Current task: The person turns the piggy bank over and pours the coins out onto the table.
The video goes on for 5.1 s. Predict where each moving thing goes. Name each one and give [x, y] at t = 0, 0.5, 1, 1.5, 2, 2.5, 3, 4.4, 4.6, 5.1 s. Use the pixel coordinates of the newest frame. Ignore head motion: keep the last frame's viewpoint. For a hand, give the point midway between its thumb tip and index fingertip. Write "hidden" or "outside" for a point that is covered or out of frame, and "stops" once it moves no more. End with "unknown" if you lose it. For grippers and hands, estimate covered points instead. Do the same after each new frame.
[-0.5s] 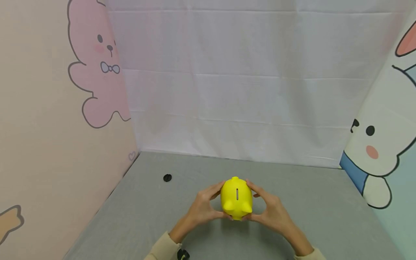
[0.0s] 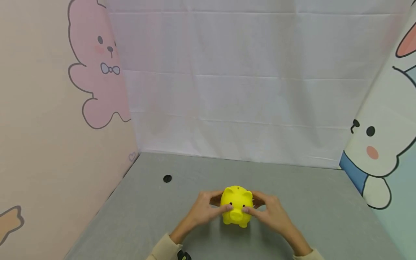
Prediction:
yellow piggy bank: [237, 206] [238, 208] [237, 206] [236, 197] [235, 199] [240, 202] [240, 205] [238, 198] [239, 199] [240, 201]

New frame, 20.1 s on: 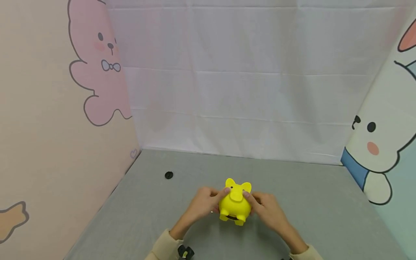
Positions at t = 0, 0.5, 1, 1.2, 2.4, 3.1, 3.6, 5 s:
yellow piggy bank: [235, 202] [234, 201] [234, 193] [234, 193] [235, 195] [236, 204] [234, 197] [237, 203]

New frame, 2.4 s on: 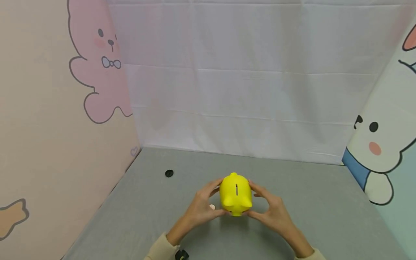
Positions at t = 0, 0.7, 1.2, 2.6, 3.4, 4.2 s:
yellow piggy bank: [236, 194] [237, 203] [235, 196] [237, 202] [237, 198] [223, 193]
left hand: [228, 196] [230, 197] [226, 199] [231, 196] [229, 196] [214, 190]
right hand: [245, 199] [242, 198] [241, 200] [243, 196] [242, 199] [227, 195]

